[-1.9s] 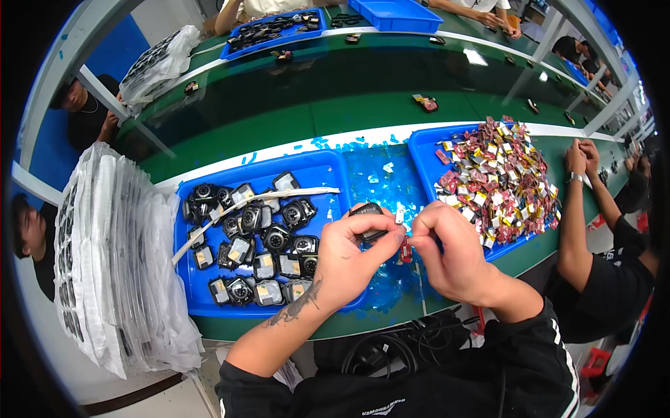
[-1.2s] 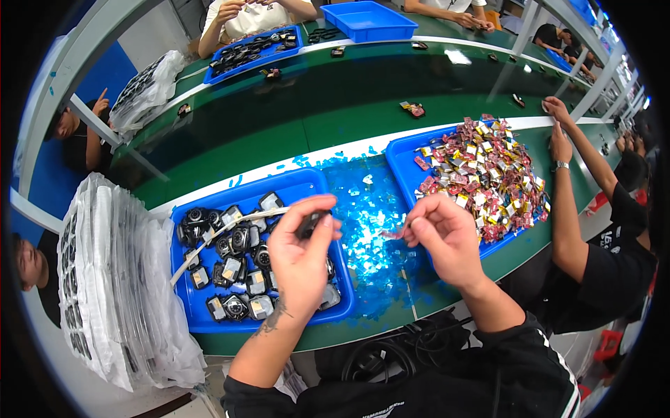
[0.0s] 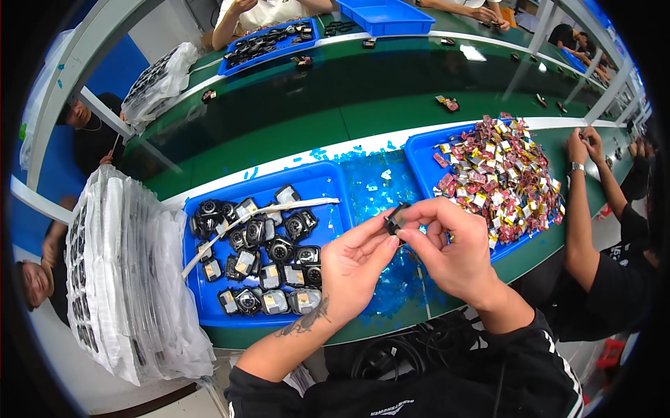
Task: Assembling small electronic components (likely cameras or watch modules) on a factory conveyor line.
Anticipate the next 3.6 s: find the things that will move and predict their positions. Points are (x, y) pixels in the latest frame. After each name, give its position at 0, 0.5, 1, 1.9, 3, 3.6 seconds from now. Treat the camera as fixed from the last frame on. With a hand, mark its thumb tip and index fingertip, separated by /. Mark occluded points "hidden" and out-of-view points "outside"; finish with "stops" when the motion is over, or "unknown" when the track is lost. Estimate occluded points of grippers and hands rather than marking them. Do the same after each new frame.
black watch case: (396, 218) (401, 224) (389, 219) (407, 242) (403, 230) (385, 122)
red circuit board with battery: (404, 245) (404, 252) (394, 249) (415, 265) (390, 240) (376, 121)
left hand: (392, 241)/(389, 209) (396, 249)/(394, 215) (375, 240)/(367, 210) (403, 263)/(408, 250) (397, 248)/(382, 201) unknown
right hand: (408, 233)/(407, 223) (412, 235)/(415, 230) (388, 267)/(399, 249) (429, 253)/(428, 244) (408, 242)/(418, 207) (382, 129)/(391, 111)

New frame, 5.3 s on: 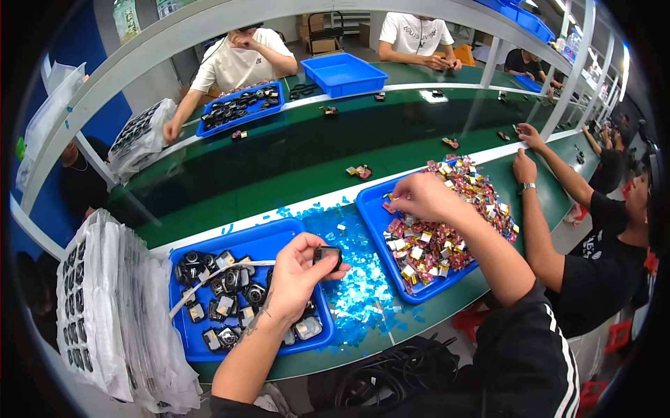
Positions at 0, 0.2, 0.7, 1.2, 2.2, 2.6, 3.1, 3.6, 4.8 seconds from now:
black watch case: (327, 257) (320, 261) (317, 258) (313, 264) (321, 269) (328, 274) (331, 251) (332, 253) (337, 266)
red circuit board with battery: (390, 205) (393, 199) (344, 256) (340, 261) (343, 271) (350, 281) (336, 264) (333, 269) (343, 285)
left hand: (336, 258)/(331, 250) (324, 252)/(320, 248) (343, 264)/(344, 248) (342, 270)/(344, 268) (346, 274)/(345, 273) (350, 283)/(357, 283) (331, 271)/(321, 230) (336, 275)/(330, 238) (343, 284)/(347, 272)
right hand: (397, 209)/(400, 199) (387, 207)/(396, 197) (357, 259)/(360, 254) (349, 271)/(349, 267) (350, 281)/(354, 276) (356, 275)/(345, 265) (342, 265)/(343, 256) (340, 264)/(342, 259) (355, 269)/(359, 268)

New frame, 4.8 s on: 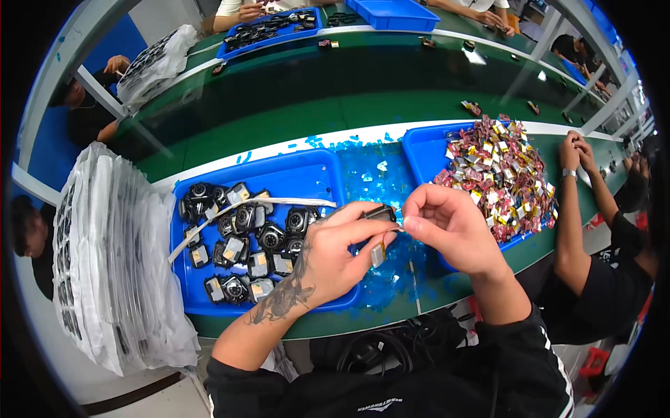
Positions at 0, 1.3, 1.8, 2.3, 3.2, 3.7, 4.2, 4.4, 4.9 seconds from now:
black watch case: (379, 215) (368, 205) (352, 109) (408, 108) stops
red circuit board with battery: (385, 240) (354, 217) (345, 108) (402, 103) stops
black watch case: hidden hidden hidden hidden (334, 204) (358, 228) (363, 242) (375, 251) (365, 256)
red circuit board with battery: hidden hidden hidden hidden hidden (424, 203) (412, 233) (401, 247) (397, 259)
left hand: (384, 238)/(391, 224) (377, 222)/(364, 174) (396, 239)/(401, 204) (404, 293)/(420, 320) (336, 194)/(346, 189) (388, 231)/(387, 212) (395, 245)/(395, 239) (408, 259)/(400, 242) (395, 236)/(400, 252)
right hand: (405, 224)/(408, 223) (387, 214)/(389, 178) (360, 110)/(364, 94) (271, 234)/(275, 214) (428, 177)/(429, 159) (432, 195)/(430, 194) (423, 220)/(418, 206) (420, 233)/(424, 222) (400, 218)/(408, 215)

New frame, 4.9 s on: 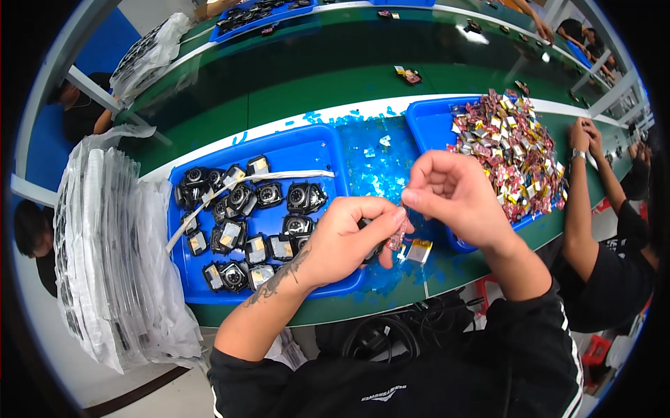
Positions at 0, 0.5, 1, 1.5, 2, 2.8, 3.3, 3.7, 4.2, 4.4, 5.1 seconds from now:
black watch case: (370, 238) (374, 239) (379, 237) (355, 210) (314, 194) (319, 192) (318, 195) (319, 195) (335, 202) (347, 208) (355, 183)
red circuit board with battery: (403, 240) (407, 213) (419, 211) (388, 197) (340, 165) (346, 162) (346, 163) (349, 163) (370, 176) (386, 190) (389, 227)
left hand: (401, 216)/(407, 233) (395, 207)/(411, 216) (407, 229)/(406, 209) (387, 198)/(386, 197) (341, 166)/(344, 164) (348, 166)/(351, 166) (347, 167)/(350, 166) (348, 167)/(351, 167) (372, 182)/(375, 182) (382, 198)/(385, 192) (355, 188)/(354, 157)
right hand: (407, 196)/(414, 193) (423, 183)/(427, 176) (425, 208)/(430, 197) (420, 210)/(421, 194) (388, 148)/(389, 143) (394, 139)/(396, 136) (389, 145)/(391, 140) (391, 134)/(395, 130) (439, 131)/(436, 123) (395, 190)/(378, 178) (396, 218)/(390, 204)

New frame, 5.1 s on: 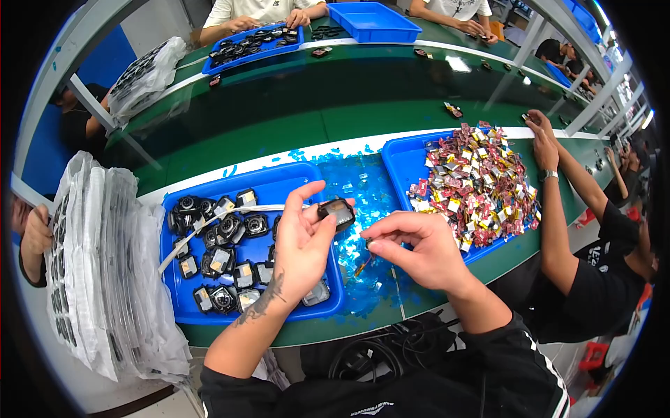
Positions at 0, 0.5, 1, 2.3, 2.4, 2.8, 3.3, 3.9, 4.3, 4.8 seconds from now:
black watch case: (336, 214) (366, 212) (365, 214) (368, 235) (368, 236) (368, 226) (374, 221) (365, 221) (347, 213) (355, 118)
red circuit board with battery: (366, 254) (364, 237) (366, 243) (380, 254) (372, 251) (368, 232) (377, 238) (367, 238) (354, 226) (353, 112)
left hand: (337, 219)/(336, 190) (357, 230)/(366, 193) (358, 236)/(365, 197) (376, 251)/(383, 238) (379, 256)/(383, 242) (368, 244)/(376, 205) (369, 245)/(377, 202) (367, 239)/(376, 204) (360, 226)/(348, 175) (375, 237)/(360, 193)
right hand: (373, 246)/(367, 233) (371, 229)/(376, 224) (372, 229)/(379, 227) (401, 243)/(402, 233) (400, 248)/(402, 237) (384, 232)/(399, 217) (386, 229)/(406, 212) (380, 234)/(407, 227) (369, 223)/(375, 185) (358, 122)/(362, 102)

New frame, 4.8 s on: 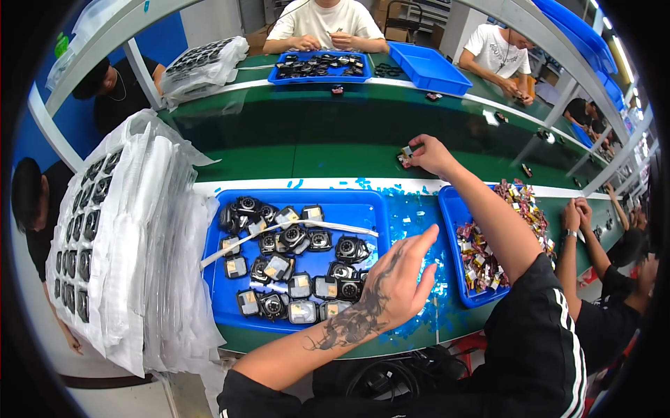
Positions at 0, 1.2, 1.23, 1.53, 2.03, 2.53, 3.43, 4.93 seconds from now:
black watch case: (406, 159) (458, 166) stops
red circuit board with battery: (405, 154) (456, 161) stops
black watch case: hidden (391, 253) (393, 254) (396, 246) (390, 243) (407, 250) (403, 255) (430, 258)
red circuit board with battery: hidden (478, 221) (473, 223) (477, 216) (482, 227) (432, 272) (426, 265) (442, 289)
left hand: (429, 266)/(430, 226) (393, 233)/(401, 238) (394, 234)/(402, 237) (408, 246)/(405, 229) (415, 265)/(418, 243) (432, 277)/(429, 270) (428, 269)/(424, 268) (421, 268)/(425, 255)
right hand: (408, 163)/(413, 146) (466, 229)/(470, 214) (467, 230)/(469, 219) (480, 214)/(483, 211) (487, 217)/(484, 218) (444, 260)/(449, 239) (444, 267)/(443, 257) (444, 276)/(443, 263)

